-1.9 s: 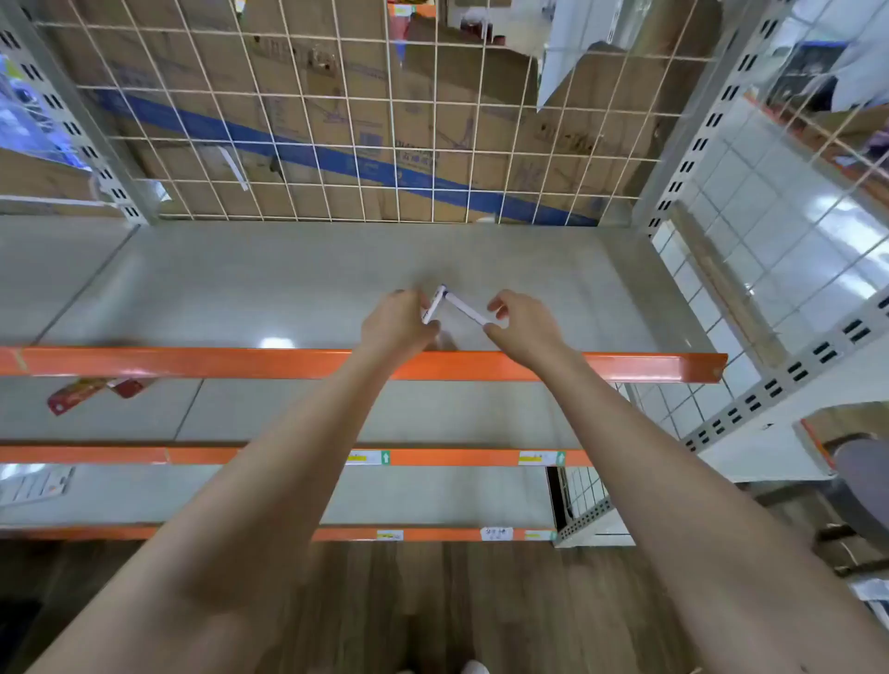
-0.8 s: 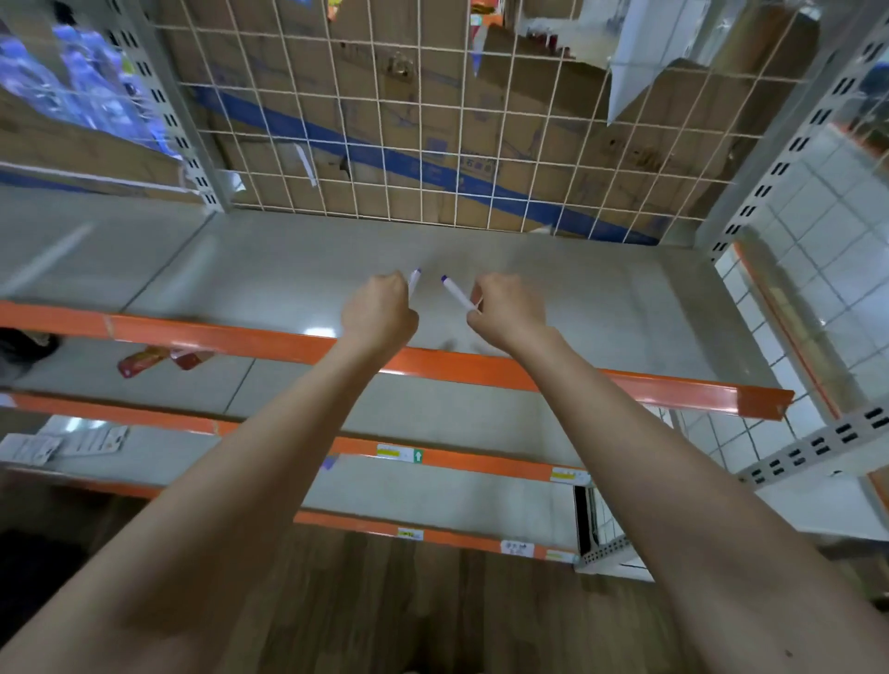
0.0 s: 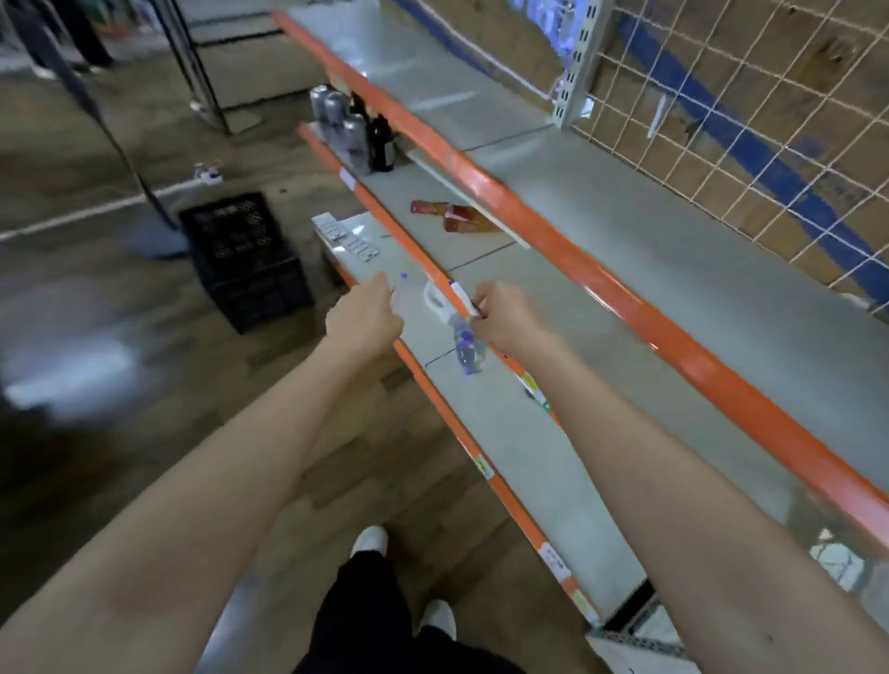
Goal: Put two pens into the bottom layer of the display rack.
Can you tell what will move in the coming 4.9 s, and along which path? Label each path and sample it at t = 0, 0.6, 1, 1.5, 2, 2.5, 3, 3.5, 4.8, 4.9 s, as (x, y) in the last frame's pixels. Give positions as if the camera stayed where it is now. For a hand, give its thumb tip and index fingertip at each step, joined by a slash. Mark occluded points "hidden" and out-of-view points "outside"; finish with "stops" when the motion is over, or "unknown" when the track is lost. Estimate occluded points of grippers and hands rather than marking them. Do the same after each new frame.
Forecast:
white pen with blue ends: (397, 293) (174, 445) outside outside outside outside outside hidden hidden hidden
white pen with indigo ends: (465, 300) (262, 412) (48, 486) outside outside outside outside hidden hidden hidden
left hand: (388, 307)/(381, 296) (175, 466)/(155, 458) outside outside outside outside outside unknown
right hand: (477, 321)/(474, 315) (280, 420)/(270, 413) (76, 485)/(59, 485) outside outside outside outside outside unknown

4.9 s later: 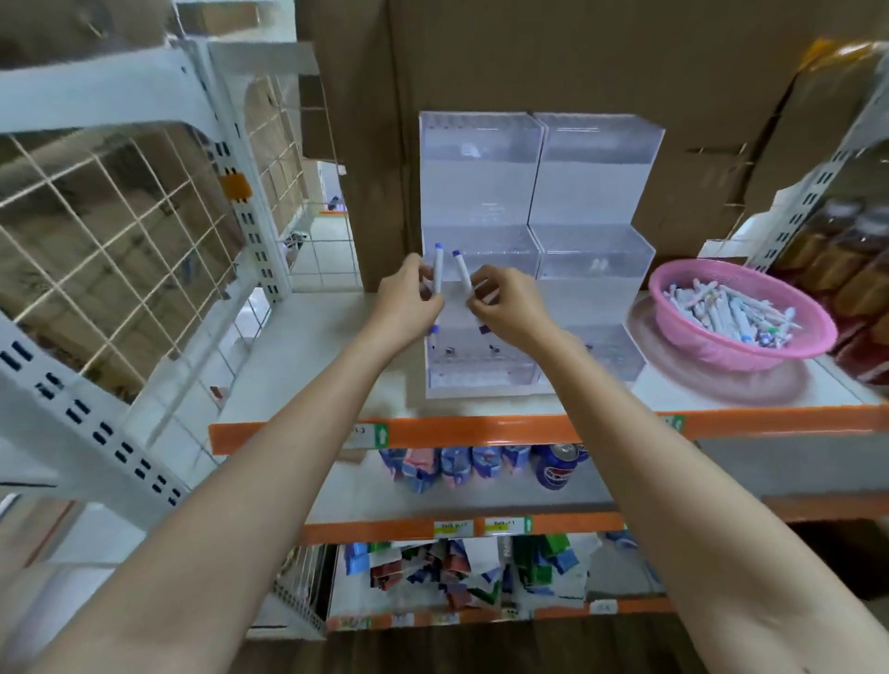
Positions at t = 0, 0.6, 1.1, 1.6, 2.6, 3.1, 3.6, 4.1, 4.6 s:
white pen with blue ends: (438, 281) (429, 283) (425, 291) (436, 300) (433, 316) stops
white pen with indigo ends: (467, 281) (462, 279) (449, 281) (452, 289) (450, 298) (447, 298) (445, 315) stops
left hand: (437, 291)/(432, 278) (431, 294)/(425, 281) (431, 301)/(423, 288) (437, 307)/(432, 298) (430, 323)/(431, 323) (426, 309)/(404, 292) (408, 308)/(422, 246) (405, 304)/(422, 245) (423, 290)/(427, 237)
right hand: (473, 296)/(470, 290) (457, 292)/(465, 283) (447, 293)/(457, 288) (448, 300)/(459, 297) (450, 299)/(454, 301) (450, 299)/(452, 304) (449, 314)/(454, 318) (451, 321)/(457, 327) (450, 307)/(461, 302)

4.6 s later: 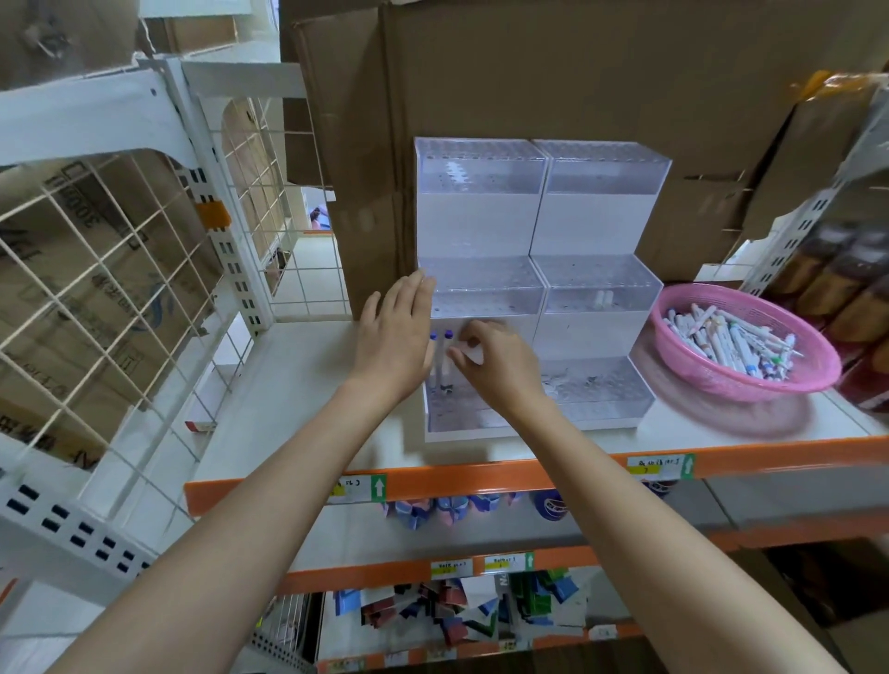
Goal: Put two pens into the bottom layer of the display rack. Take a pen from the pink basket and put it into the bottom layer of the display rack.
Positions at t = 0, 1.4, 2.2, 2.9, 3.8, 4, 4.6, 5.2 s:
white pen with purple ends: hidden hidden hidden (675, 308) (595, 325) (524, 333) (467, 329) (461, 342)
white pen with orange ends: hidden hidden hidden hidden (626, 315) (565, 323) (483, 325) (478, 339)
left hand: (423, 330)/(427, 274) (698, 340)/(698, 340) (657, 335)/(655, 335) (683, 321)/(684, 276) (603, 327)/(612, 276) (534, 334)/(534, 291) (467, 323)/(472, 290) (465, 333)/(464, 310)
right hand: (451, 347)/(462, 340) (729, 348)/(721, 345) (683, 348)/(678, 339) (694, 333)/(700, 335) (635, 323)/(631, 275) (572, 330)/(565, 284) (485, 311)/(487, 289) (473, 323)/(483, 311)

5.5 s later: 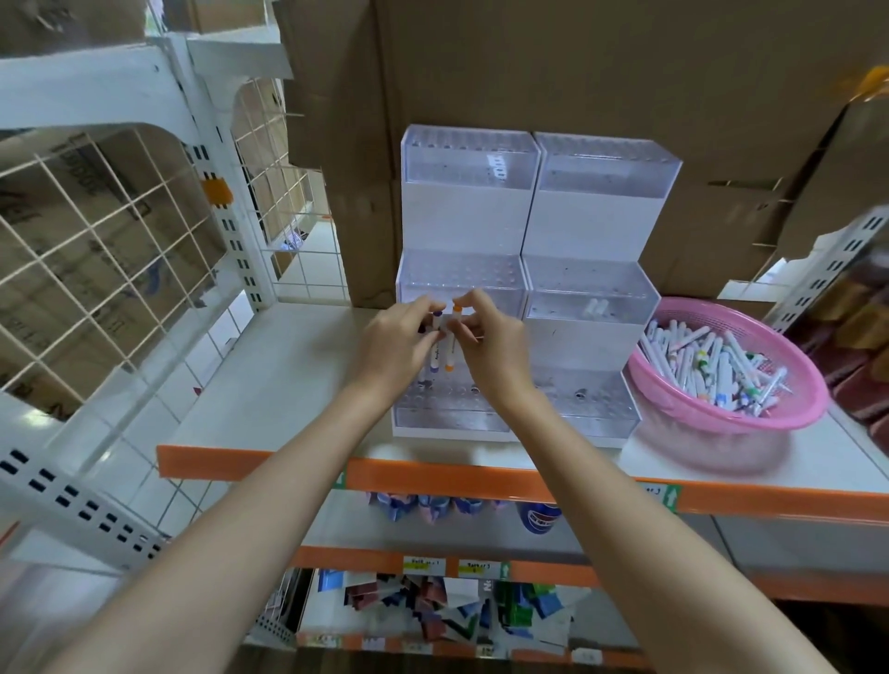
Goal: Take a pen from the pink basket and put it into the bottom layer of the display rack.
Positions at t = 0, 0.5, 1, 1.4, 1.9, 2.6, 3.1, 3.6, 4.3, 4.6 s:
white pen with orange ends: (453, 338) (451, 338) (451, 339) (450, 343) (447, 361) stops
left hand: (437, 330)/(438, 308) (429, 342)/(430, 325) (430, 349)/(429, 333) (434, 322)/(439, 283) (435, 329)/(441, 283) (453, 329)/(446, 282) (589, 392)/(596, 338) (736, 389)/(732, 350) (698, 366)/(679, 354) (698, 367)/(675, 358)
right hand: (452, 319)/(456, 312) (449, 316)/(454, 308) (452, 315)/(455, 307) (450, 322)/(452, 312) (449, 339)/(453, 330) (489, 328)/(498, 307) (614, 370)/(625, 330) (757, 386)/(762, 347) (732, 363)/(737, 359) (729, 368)/(725, 367)

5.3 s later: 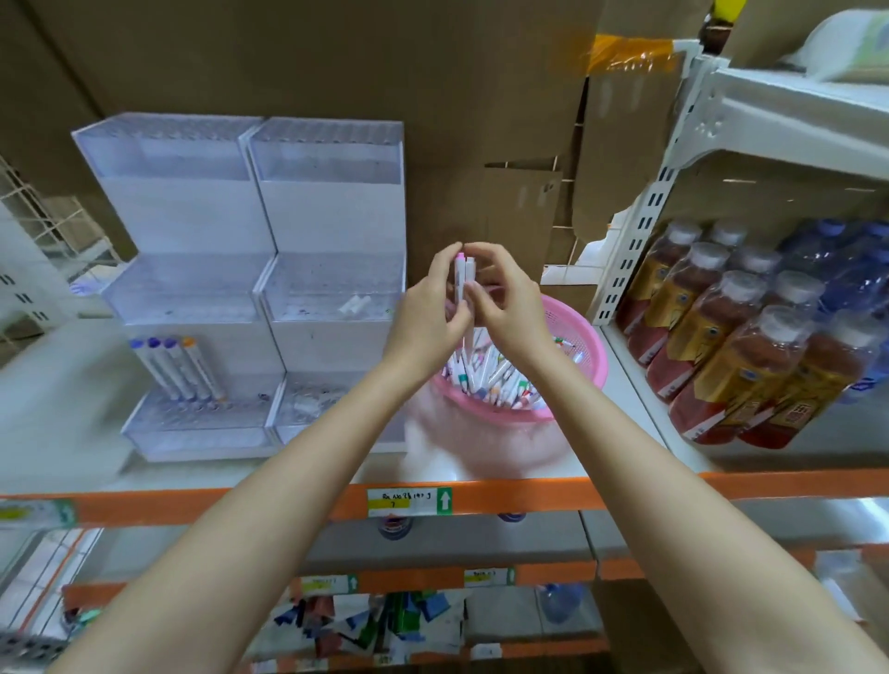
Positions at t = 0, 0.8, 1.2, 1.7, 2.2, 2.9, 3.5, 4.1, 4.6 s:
white pen with pink ends: (460, 285) (207, 337) (205, 335) (209, 343) (206, 351) (218, 377) stops
white pen with pale gray ends: (469, 288) (251, 322) (235, 330) (235, 334) (225, 341) (227, 352) (223, 351) (234, 372) (234, 376)
left hand: (467, 291)/(461, 241) (195, 345)/(183, 297) (190, 330)/(185, 295) (198, 342)/(194, 310) (193, 337)/(192, 321) (199, 350)/(192, 343) (187, 339)/(179, 298) (176, 339)/(175, 295) (195, 348)/(196, 306)
right hand: (473, 288)/(464, 256) (239, 318)/(237, 293) (223, 318)/(221, 298) (224, 322)/(226, 301) (212, 328)/(216, 311) (218, 335)/(218, 318) (211, 332)/(215, 319) (225, 352)/(229, 345) (238, 357)/(242, 321)

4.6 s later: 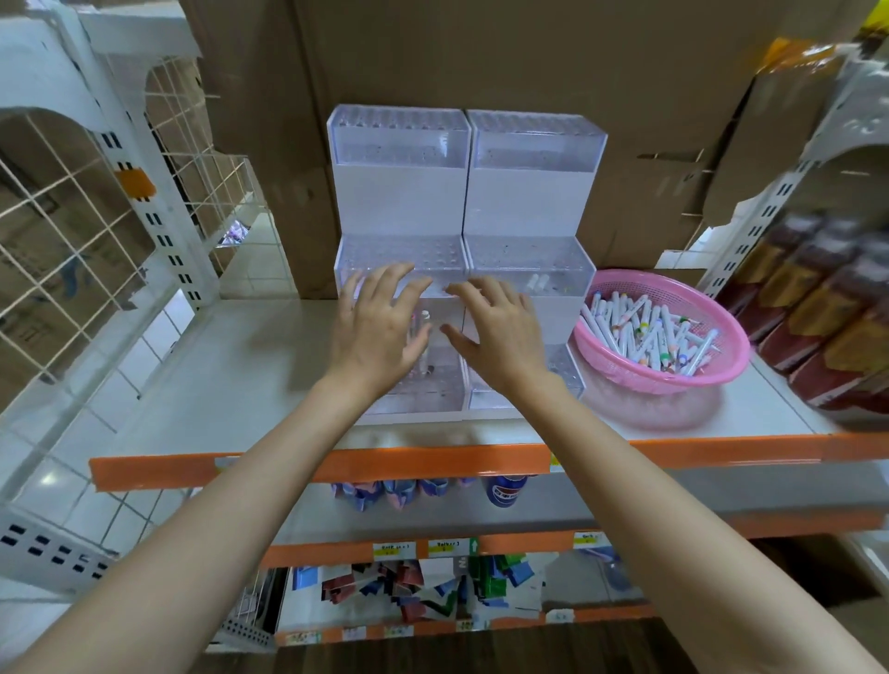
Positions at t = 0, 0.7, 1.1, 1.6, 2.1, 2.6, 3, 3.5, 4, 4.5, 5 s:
white pen with light blue ends: hidden hidden hidden hidden (629, 298) (483, 309) (433, 304) (435, 303) (440, 314) (438, 326) (438, 336)
white pen with peach ends: hidden hidden hidden hidden (653, 288) (519, 294) (466, 293) (460, 303) (460, 306) (460, 310) (455, 317)
left hand: (424, 318)/(421, 281) (651, 357)/(648, 326) (648, 348)/(626, 342) (643, 334)/(637, 331) (635, 306)/(632, 257) (487, 315)/(484, 264) (440, 310)/(434, 261) (438, 308)/(433, 265) (445, 312)/(438, 278) (440, 313)/(435, 297) (437, 321)/(432, 306)
right hand: (447, 328)/(454, 295) (670, 338)/(670, 309) (679, 332)/(685, 336) (674, 336)/(677, 341) (645, 314)/(644, 276) (514, 309)/(517, 285) (463, 309)/(468, 300) (460, 313)/(466, 305) (459, 310)/(465, 307) (461, 311)/(469, 310) (454, 319)/(464, 321)

